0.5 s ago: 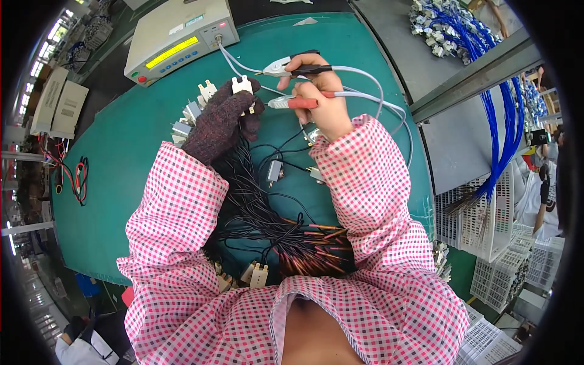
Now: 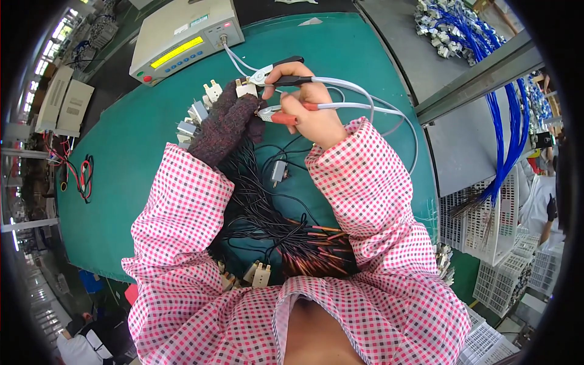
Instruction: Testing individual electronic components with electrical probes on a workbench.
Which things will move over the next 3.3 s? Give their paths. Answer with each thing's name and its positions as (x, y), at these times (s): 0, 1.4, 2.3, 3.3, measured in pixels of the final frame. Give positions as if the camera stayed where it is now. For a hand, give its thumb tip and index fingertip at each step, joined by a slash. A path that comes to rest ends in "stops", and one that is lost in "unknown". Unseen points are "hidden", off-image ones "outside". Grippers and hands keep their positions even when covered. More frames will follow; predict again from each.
white component with brass terminals: (246, 90) (262, 98) (252, 100) (251, 99)
left hand: (254, 102)/(254, 90) (251, 92)/(263, 88) (240, 94)/(260, 86) (236, 93)/(256, 86)

